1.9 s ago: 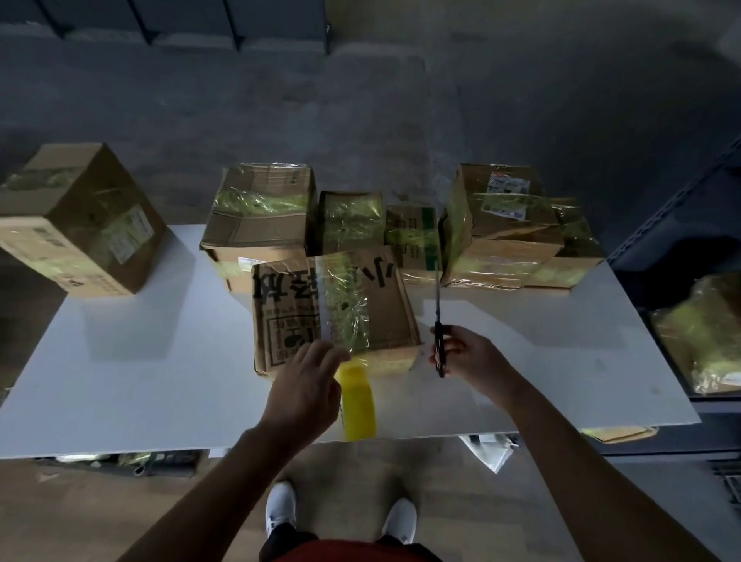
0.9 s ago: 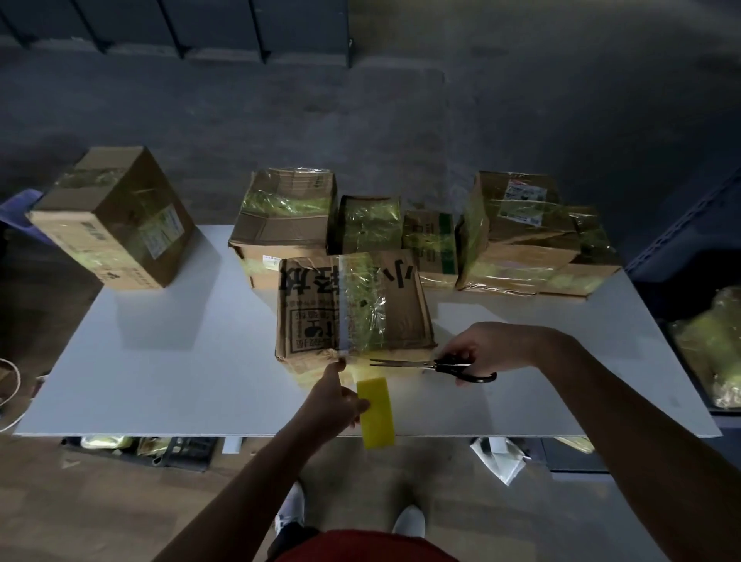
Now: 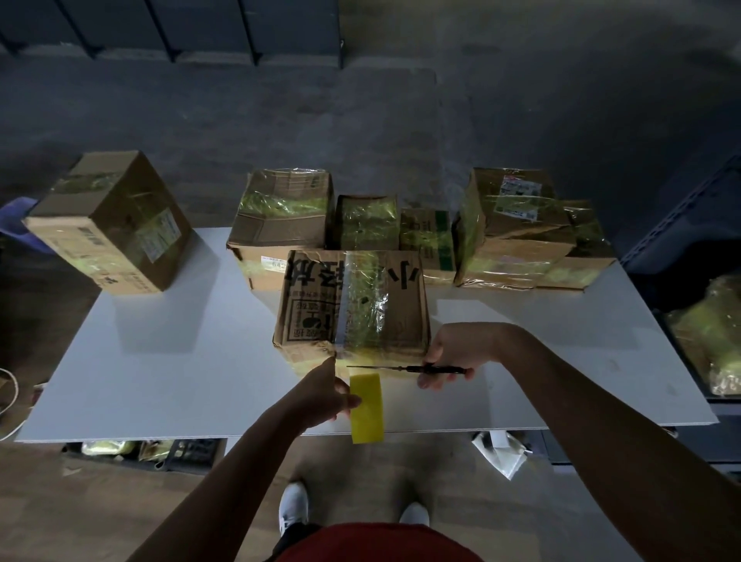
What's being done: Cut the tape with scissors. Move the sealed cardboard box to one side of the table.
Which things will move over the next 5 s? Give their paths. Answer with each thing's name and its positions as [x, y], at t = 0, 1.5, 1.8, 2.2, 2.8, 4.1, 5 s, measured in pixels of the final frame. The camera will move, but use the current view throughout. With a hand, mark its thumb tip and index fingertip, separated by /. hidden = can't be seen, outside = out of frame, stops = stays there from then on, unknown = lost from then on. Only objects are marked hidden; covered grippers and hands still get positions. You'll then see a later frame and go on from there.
black-handled scissors: [417, 370] [420, 377] [456, 386] [528, 394] [510, 356] [515, 351] [515, 351]
yellow tape roll: [366, 408] [362, 413] [392, 424] [472, 407] [482, 358] stops
cardboard box with large black Chinese characters: [352, 307] [352, 307] [352, 307] [352, 307] [352, 307] [348, 295] [336, 333]
left hand: [358, 402]/[342, 360] [360, 405]/[334, 346] [388, 417]/[377, 388] [459, 392]/[463, 386] [459, 365]/[450, 359] [388, 356]/[389, 309] [326, 300]/[310, 308]
right hand: [418, 373]/[424, 383] [428, 393]/[425, 382] [460, 403]/[457, 389] [529, 409]/[531, 400] [520, 372]/[527, 359] [397, 301]/[422, 280] [327, 305]/[353, 273]

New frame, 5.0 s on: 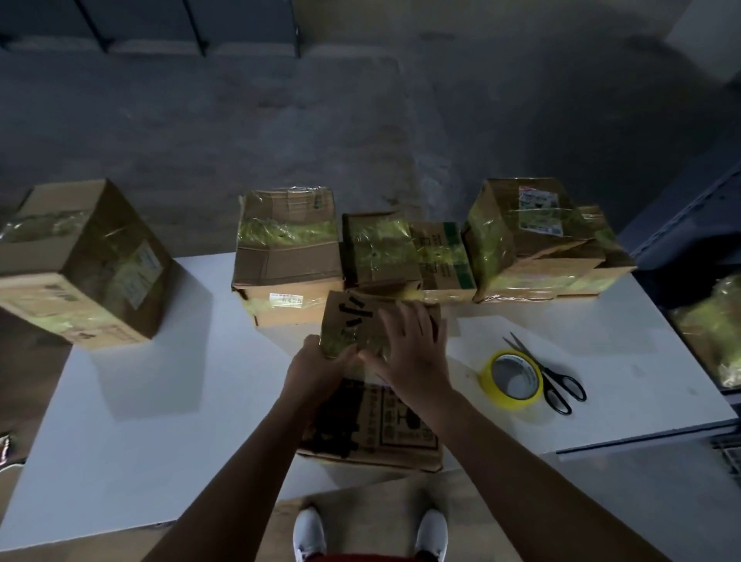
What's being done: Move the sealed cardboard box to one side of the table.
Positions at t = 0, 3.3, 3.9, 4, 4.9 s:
cardboard box with large black Chinese characters: [375, 380] [240, 407] [200, 375] [205, 363] [183, 336]
taped cardboard box with white shipping label: [81, 263] [81, 263] [81, 263] [81, 263] [106, 268]
left hand: [358, 344]/[338, 351] [106, 392]/[166, 394] [93, 352]/[116, 355] [100, 345]/[107, 331] [64, 291]/[23, 241]
right hand: [362, 349]/[382, 308] [288, 342]/[273, 378] [189, 321]/[207, 329] [210, 313]/[226, 321] [117, 334]/[142, 288]

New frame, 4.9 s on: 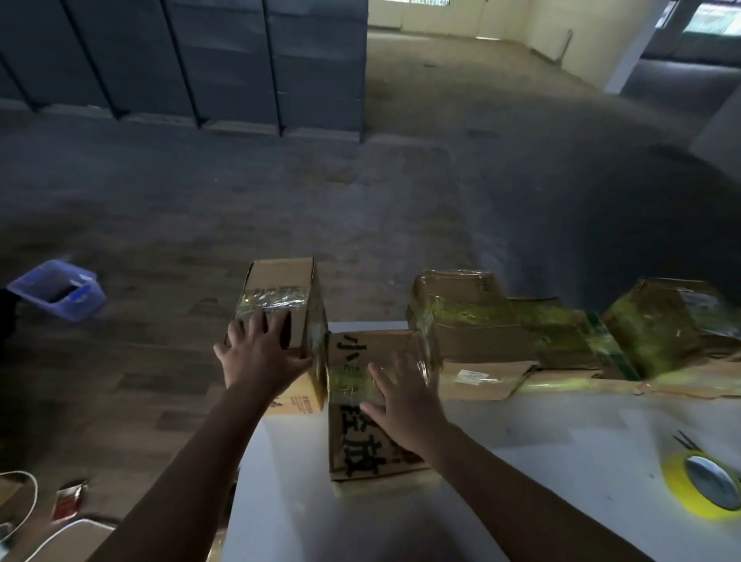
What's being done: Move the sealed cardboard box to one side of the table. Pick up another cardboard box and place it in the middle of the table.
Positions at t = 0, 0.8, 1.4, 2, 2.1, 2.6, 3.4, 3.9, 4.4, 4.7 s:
cardboard box with large black Chinese characters: [377, 406] [377, 338] stops
taped cardboard box with white shipping label: [281, 328] [281, 367] [284, 465] [451, 488] [482, 485] [567, 471] [530, 451] [497, 455] [512, 471] [521, 462]
left hand: [316, 356]/[282, 307] [322, 416]/[285, 350] [364, 548]/[300, 472] outside/[500, 528] outside/[534, 524] [599, 503]/[552, 452] [523, 455]/[503, 425] [478, 449]/[475, 459] [470, 467]/[450, 459] [528, 467]/[477, 455]
right hand: [360, 401]/[370, 358] [354, 382]/[346, 331] [365, 426]/[349, 378] [517, 503]/[505, 439] [542, 497]/[525, 442] [602, 446]/[611, 433] [565, 412]/[581, 431] [544, 447]/[566, 429] [567, 446]/[571, 472] [606, 437]/[596, 449]

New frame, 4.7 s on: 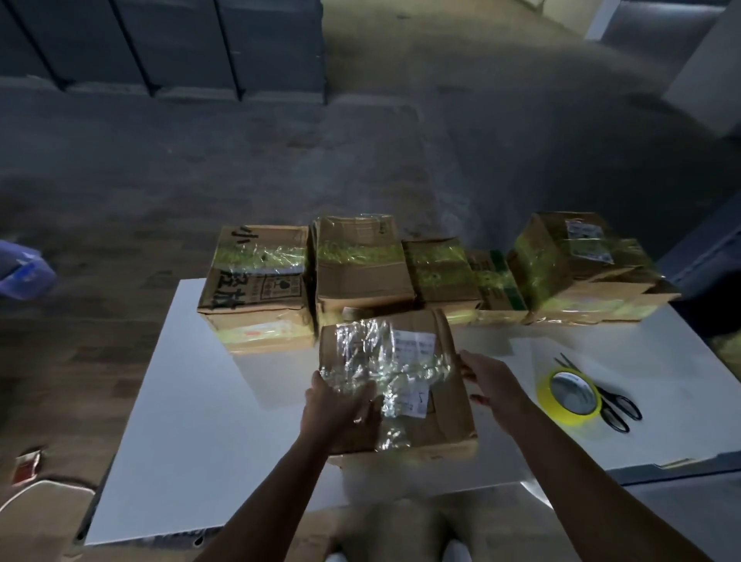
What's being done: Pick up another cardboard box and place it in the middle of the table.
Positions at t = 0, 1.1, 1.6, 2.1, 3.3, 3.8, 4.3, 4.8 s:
taped cardboard box with white shipping label: [396, 386] [425, 370] [379, 369] [379, 397] [412, 402] [435, 402] [447, 399] [425, 392]
left hand: [376, 383]/[343, 379] [397, 351]/[398, 361] [327, 353]/[322, 330] [325, 373]/[330, 401] [404, 397]/[342, 348] [403, 401]/[356, 373] [420, 388]/[403, 339] [404, 413]/[398, 378]
right hand: [455, 354]/[450, 366] [449, 324]/[446, 326] [422, 367]/[443, 353] [411, 383]/[433, 385] [456, 394]/[474, 414] [476, 365]/[498, 378] [510, 378]/[524, 391] [467, 353]/[473, 329]

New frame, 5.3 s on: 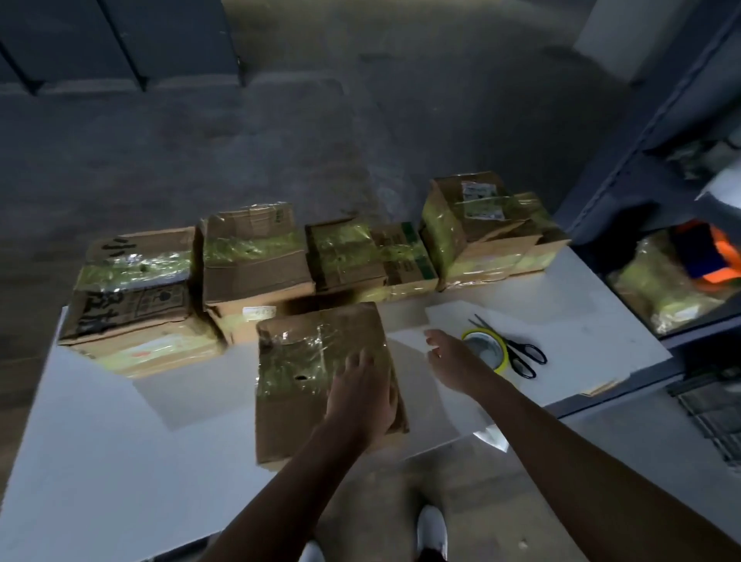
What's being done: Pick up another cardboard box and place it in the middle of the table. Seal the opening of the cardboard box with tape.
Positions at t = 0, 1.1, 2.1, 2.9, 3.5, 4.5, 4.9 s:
yellow tape roll: [483, 352] [391, 300] [331, 319] [336, 320] [306, 333] [303, 337] [315, 341]
left hand: [391, 381]/[386, 358] [398, 337]/[393, 321] [280, 305]/[315, 315] [291, 318]/[296, 311] [260, 327]/[265, 337] [260, 332]/[258, 350] [255, 339]/[257, 353]
right hand: [432, 351]/[425, 331] [404, 336]/[400, 320] [327, 311]/[337, 309] [335, 317]/[337, 323] [325, 337]/[320, 317] [282, 313]/[300, 325] [291, 319]/[313, 335]

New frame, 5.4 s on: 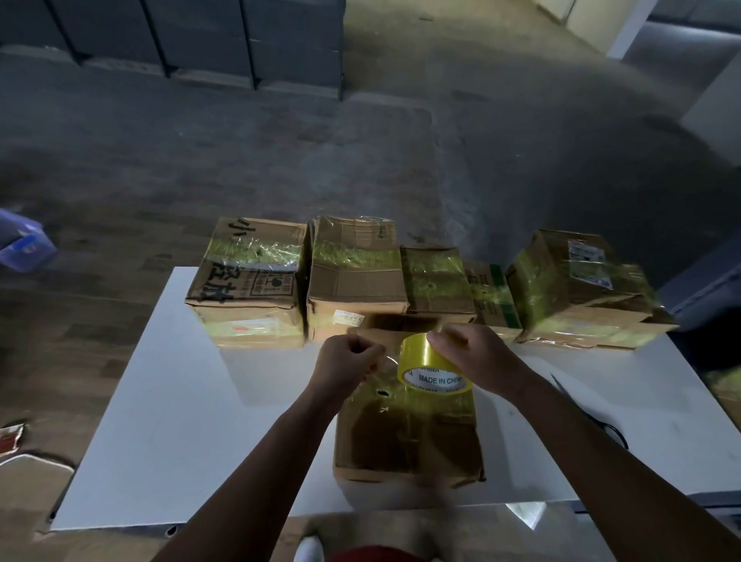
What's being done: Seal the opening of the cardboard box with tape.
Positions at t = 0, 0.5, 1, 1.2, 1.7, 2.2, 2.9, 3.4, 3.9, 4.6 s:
yellow tape roll: [435, 364] [466, 363] [484, 370] [474, 368] [458, 368] [426, 362] [449, 369] [466, 368] [464, 382] [462, 385]
taped cardboard box with white shipping label: [408, 411] [408, 411] [404, 410] [398, 409] [397, 409] [399, 412] [395, 413] [423, 401] [432, 407] [432, 407]
left hand: [381, 348]/[383, 355] [381, 327]/[384, 333] [366, 383]/[356, 335] [360, 387]/[341, 345] [342, 372]/[312, 340] [344, 363]/[348, 366] [364, 387]/[330, 351] [394, 402]/[345, 390] [402, 364]/[414, 391] [420, 380]/[414, 390]
right hand: [430, 335]/[441, 358] [459, 336]/[476, 357] [477, 340]/[497, 364] [467, 338]/[483, 357] [447, 339]/[469, 361] [422, 331]/[417, 346] [442, 341]/[457, 362] [460, 336]/[461, 356] [461, 350]/[462, 370] [457, 354]/[465, 375]

